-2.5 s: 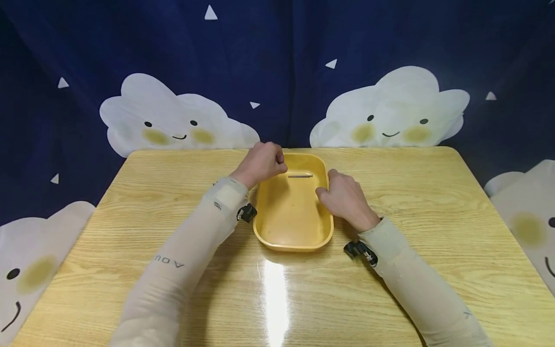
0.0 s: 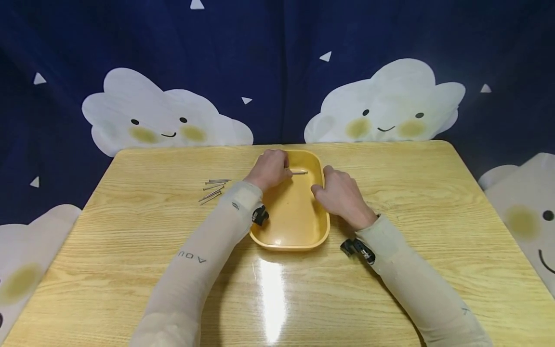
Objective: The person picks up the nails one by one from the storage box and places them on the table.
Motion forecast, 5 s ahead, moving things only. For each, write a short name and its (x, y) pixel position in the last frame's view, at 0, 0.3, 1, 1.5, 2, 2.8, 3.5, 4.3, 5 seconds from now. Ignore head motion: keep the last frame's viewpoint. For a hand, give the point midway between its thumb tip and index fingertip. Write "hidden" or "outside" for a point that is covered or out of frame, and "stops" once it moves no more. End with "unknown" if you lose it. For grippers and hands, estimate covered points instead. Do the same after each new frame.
thin metal nail: (298, 172) (298, 171) (299, 172) (298, 172) (298, 172) (298, 176) (297, 170) (286, 159) (272, 160)
left hand: (291, 171) (289, 174) (290, 173) (288, 173) (286, 175) (290, 180) (289, 172) (274, 165) (264, 169)

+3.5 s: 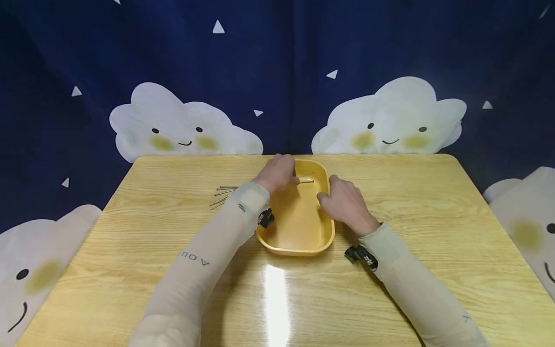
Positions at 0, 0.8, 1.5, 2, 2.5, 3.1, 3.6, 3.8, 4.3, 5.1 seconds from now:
thin metal nail: (304, 177) (294, 166) (281, 167) (267, 172) (256, 178) (242, 192) (228, 197) (228, 198) stops
left hand: (297, 179) (283, 172) (273, 176) (260, 182) (250, 189) (236, 202) (223, 206) (220, 207) (218, 207) (233, 192)

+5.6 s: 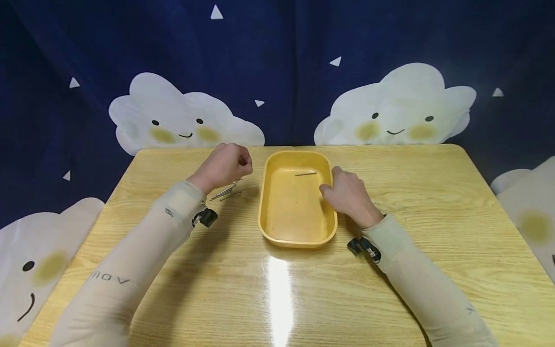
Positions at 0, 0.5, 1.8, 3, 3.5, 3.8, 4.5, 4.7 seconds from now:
left hand: (250, 168) (269, 162) (296, 161) (301, 171) (298, 173) (299, 174) stops

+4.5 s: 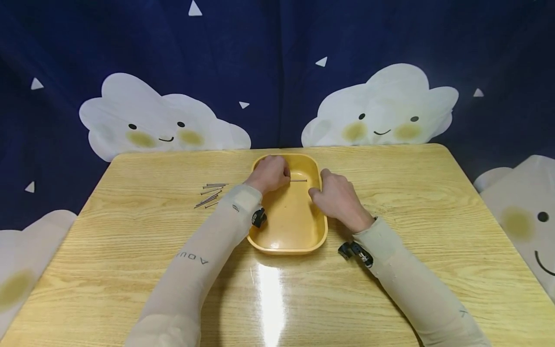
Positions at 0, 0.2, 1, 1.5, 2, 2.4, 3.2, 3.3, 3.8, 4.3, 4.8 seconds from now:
thin metal nail: (297, 180) (298, 179) (299, 179) (298, 187) (296, 183) (295, 179) (287, 177) (285, 177) (271, 170) (256, 167) (241, 167)
left hand: (289, 179) (290, 180) (292, 183) (293, 191) (289, 188) (285, 186) (276, 185) (274, 184) (261, 179) (245, 176) (233, 176)

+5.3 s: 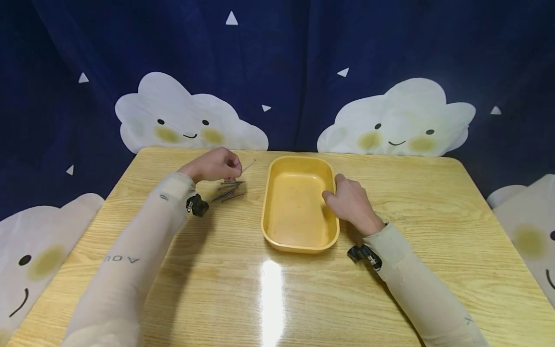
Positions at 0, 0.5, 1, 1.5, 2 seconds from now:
thin metal nail: (248, 166) (233, 170) (221, 175) (219, 181) (220, 182)
left hand: (239, 175) (223, 180) (213, 185) (213, 191) (216, 192)

